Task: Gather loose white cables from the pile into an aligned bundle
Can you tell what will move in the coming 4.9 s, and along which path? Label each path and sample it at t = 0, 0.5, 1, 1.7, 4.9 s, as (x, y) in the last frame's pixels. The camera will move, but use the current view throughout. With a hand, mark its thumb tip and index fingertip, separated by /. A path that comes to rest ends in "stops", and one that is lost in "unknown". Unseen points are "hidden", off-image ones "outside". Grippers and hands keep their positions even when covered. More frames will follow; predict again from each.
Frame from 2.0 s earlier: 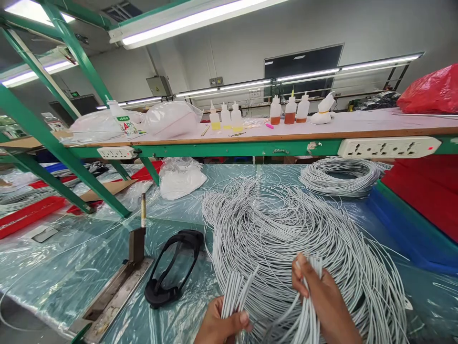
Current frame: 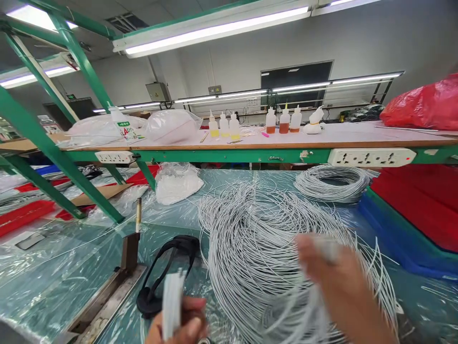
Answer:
bundle of white cables: hidden (231, 299) (234, 294) (218, 273) (231, 302)

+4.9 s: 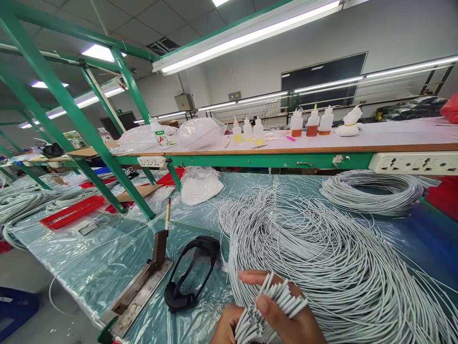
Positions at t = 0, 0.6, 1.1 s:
bundle of white cables: (263, 311) (244, 308) (247, 312)
right hand: (260, 296)/(248, 279) (260, 286)/(251, 301) (251, 296)/(243, 271)

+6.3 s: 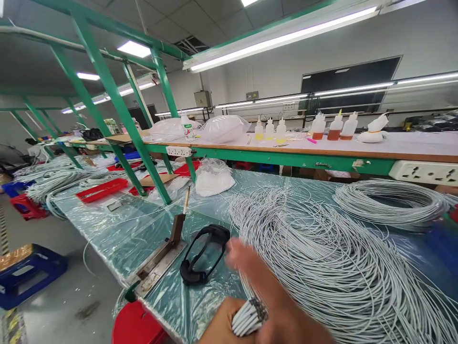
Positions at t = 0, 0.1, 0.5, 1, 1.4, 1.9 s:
bundle of white cables: (249, 317) (247, 323) (261, 303) (273, 295) (272, 289) (278, 293)
right hand: (290, 295)/(266, 232) (279, 305)/(261, 242) (272, 311)/(265, 275) (284, 294)/(277, 274) (291, 287)/(284, 285) (298, 281)/(292, 293)

